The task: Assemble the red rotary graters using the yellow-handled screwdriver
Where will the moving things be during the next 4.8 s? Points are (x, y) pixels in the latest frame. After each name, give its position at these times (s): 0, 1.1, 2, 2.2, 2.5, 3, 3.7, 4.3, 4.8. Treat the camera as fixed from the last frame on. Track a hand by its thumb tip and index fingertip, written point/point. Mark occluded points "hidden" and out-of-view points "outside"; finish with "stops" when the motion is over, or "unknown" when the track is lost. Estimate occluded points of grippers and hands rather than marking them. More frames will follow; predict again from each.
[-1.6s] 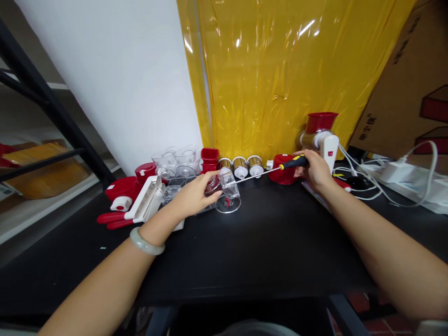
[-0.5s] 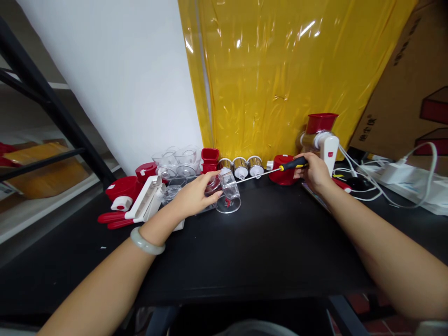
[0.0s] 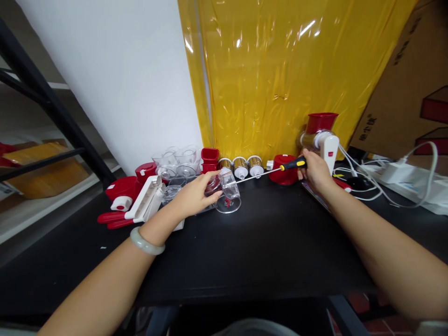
right hand: (302, 146)/(301, 159) (307, 154)/(297, 154) (313, 145)/(296, 154) (313, 150)/(297, 150) (308, 154)/(297, 150) (306, 153)/(295, 151) (303, 148)/(296, 152) (312, 149)/(297, 148) (304, 153)/(297, 148)

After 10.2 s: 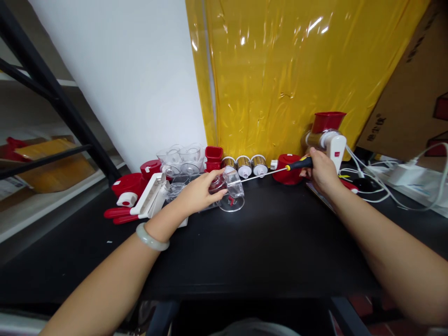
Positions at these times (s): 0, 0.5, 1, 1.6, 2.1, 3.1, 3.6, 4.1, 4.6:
left hand: (227, 191)/(226, 170) (226, 191)/(226, 170) (226, 191)/(226, 170) (226, 191)/(226, 169) (226, 191)/(218, 171) (226, 190)/(218, 189) stops
right hand: (310, 146)/(305, 159) (315, 152)/(305, 157) (313, 146)/(305, 159) (309, 148)/(306, 157) (316, 150)/(307, 155) (314, 150)/(303, 158) (308, 150)/(302, 157) (311, 155)/(302, 154) (306, 151)/(305, 154)

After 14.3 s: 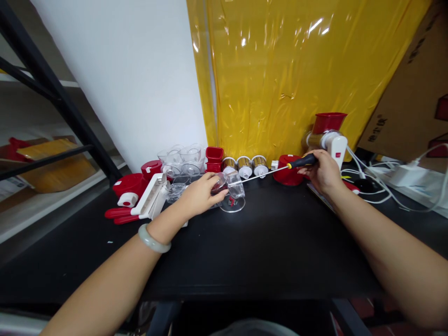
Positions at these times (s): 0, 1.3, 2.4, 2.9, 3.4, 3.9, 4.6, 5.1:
right hand: (312, 154)/(310, 154) (315, 146)/(310, 156) (314, 149)/(309, 154) (319, 153)/(306, 153) (316, 147)/(309, 153) (322, 145)/(311, 154) (316, 153)/(308, 155) (319, 146)/(309, 156)

